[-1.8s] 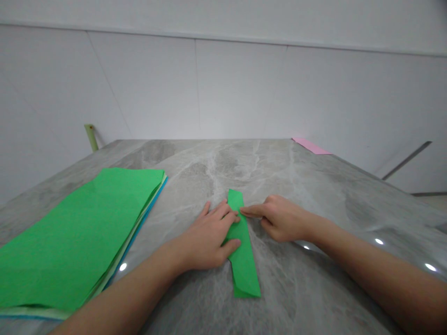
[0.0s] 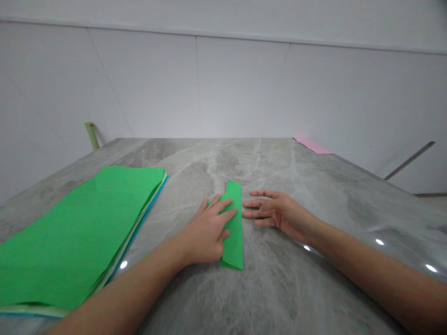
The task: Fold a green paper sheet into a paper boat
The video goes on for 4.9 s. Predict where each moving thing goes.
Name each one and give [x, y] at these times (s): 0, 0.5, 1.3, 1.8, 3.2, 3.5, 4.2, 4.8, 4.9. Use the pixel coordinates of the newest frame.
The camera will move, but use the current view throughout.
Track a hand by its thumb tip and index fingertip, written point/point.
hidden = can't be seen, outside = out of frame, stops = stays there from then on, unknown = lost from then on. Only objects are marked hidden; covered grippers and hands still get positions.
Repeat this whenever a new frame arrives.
folded green paper: [233, 226] [233, 225] [231, 224] [226, 218] [264, 216] [264, 216] [241, 227] [250, 238] [255, 238]
left hand: [223, 234]/[238, 213] [227, 230]/[234, 206] [246, 237]/[235, 203] [231, 224]/[232, 196] [232, 196]/[236, 190] [234, 199]/[237, 190] [237, 211]/[243, 198] [241, 224]/[246, 195] [236, 207]/[244, 199]
right hand: [255, 209]/[250, 195] [262, 205]/[249, 196] [270, 205]/[250, 195] [252, 248]/[225, 239] [250, 238]/[246, 233] [251, 233]/[239, 221] [269, 215]/[248, 217] [267, 211]/[249, 207] [266, 212]/[249, 203]

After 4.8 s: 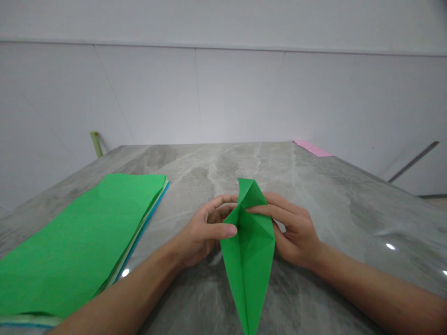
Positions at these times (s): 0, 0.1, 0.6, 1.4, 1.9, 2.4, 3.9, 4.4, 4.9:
folded green paper: [249, 246] [254, 246] [255, 250] [245, 240] [239, 243] [234, 229] [231, 230] stops
left hand: [240, 232]/[245, 202] [235, 215]/[243, 206] [238, 207]/[241, 213] [230, 201]/[231, 205] [230, 209]/[224, 207] [222, 196]/[219, 203] [224, 203]/[218, 205] unknown
right hand: [266, 219]/[248, 215] [266, 219]/[248, 211] [270, 221]/[251, 213] [247, 207]/[241, 199] [229, 205]/[230, 210] [227, 205]/[227, 203] unknown

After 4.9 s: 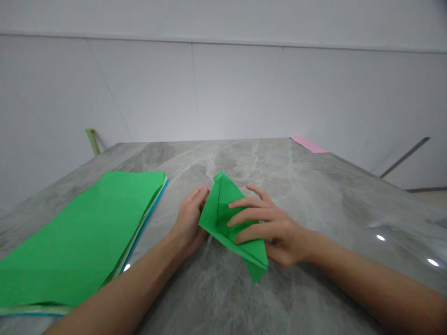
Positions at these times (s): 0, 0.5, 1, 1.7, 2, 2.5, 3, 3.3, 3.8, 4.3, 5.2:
folded green paper: [227, 221] [238, 220] [241, 227] [244, 233] [242, 229] [245, 236] [244, 239] [243, 239] [242, 247] [244, 242] [231, 203]
left hand: [215, 187]/[215, 190] [232, 213]/[227, 192] [229, 211]/[228, 216] [234, 217]/[234, 221] [231, 212]/[233, 213] [240, 225]/[246, 195] [239, 219]/[250, 200] [236, 211]/[244, 202] [231, 220]/[238, 209] [234, 223]/[230, 204] [218, 188]/[233, 191]
right hand: [252, 243]/[240, 246] [246, 213]/[236, 213] [241, 213]/[246, 227] [245, 202]/[250, 218] [249, 199]/[257, 217] [249, 202]/[258, 220] [248, 204]/[254, 222] [247, 204]/[256, 222] [241, 212]/[239, 202] [242, 215]/[248, 218] [251, 208]/[237, 210]

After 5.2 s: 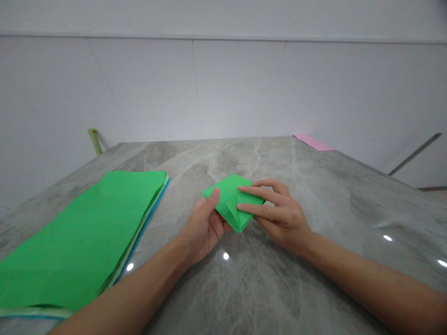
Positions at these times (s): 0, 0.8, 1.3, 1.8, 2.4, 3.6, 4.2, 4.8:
folded green paper: [234, 202] [238, 193] [234, 200] [235, 220] [234, 219] [238, 218] [239, 221] [239, 229]
left hand: [221, 187]/[236, 189] [244, 212]/[243, 202] [234, 207]/[223, 194] [223, 219]/[230, 203] [242, 232]/[232, 201] [238, 219]/[233, 209] [239, 228]/[243, 208] [251, 245]/[239, 207]
right hand: [255, 207]/[241, 210] [245, 206]/[253, 213] [242, 212]/[243, 200] [233, 241]/[225, 211] [236, 221]/[229, 200] [244, 205]/[247, 185] [244, 208]/[257, 183] [235, 218]/[248, 184]

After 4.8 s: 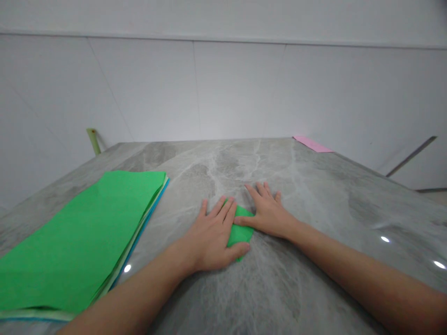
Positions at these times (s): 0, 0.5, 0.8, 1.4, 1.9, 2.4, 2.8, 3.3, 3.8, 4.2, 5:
folded green paper: [238, 230] [237, 227] [237, 228] [237, 229] [231, 228] [234, 220] [234, 221] [234, 220] [228, 203] [230, 202] [235, 205]
left hand: [250, 246]/[238, 208] [250, 242]/[236, 205] [251, 245]/[245, 208] [230, 223]/[235, 206] [229, 211]/[236, 209] [232, 206]/[235, 205] [235, 209]/[241, 208] [231, 203]/[235, 201] [222, 192]/[231, 191] [224, 196]/[230, 188] [234, 205]/[230, 182]
right hand: [234, 219]/[247, 185] [251, 208]/[260, 180] [248, 207]/[258, 182] [256, 220]/[237, 208] [243, 233]/[239, 236] [247, 205]/[244, 207] [247, 207]/[242, 210] [246, 206]/[239, 206] [246, 218]/[229, 214] [247, 214]/[230, 207] [247, 205]/[245, 214]

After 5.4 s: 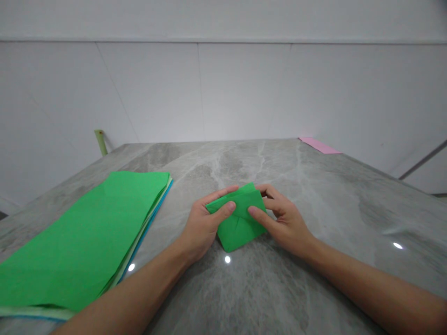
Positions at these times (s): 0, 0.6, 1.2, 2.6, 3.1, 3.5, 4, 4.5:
folded green paper: [240, 217] [242, 221] [247, 225] [248, 223] [248, 222] [250, 221] [250, 221] [251, 229]
left hand: [237, 205]/[237, 189] [239, 206]/[239, 191] [244, 215]/[240, 191] [236, 204]/[246, 196] [235, 203]/[248, 198] [230, 202]/[246, 202] [235, 204]/[248, 205] [243, 214]/[243, 228]
right hand: [251, 209]/[247, 217] [253, 205]/[248, 216] [256, 200]/[259, 219] [260, 200]/[265, 219] [261, 199]/[266, 220] [261, 198]/[270, 219] [261, 201]/[267, 220] [255, 206]/[258, 217]

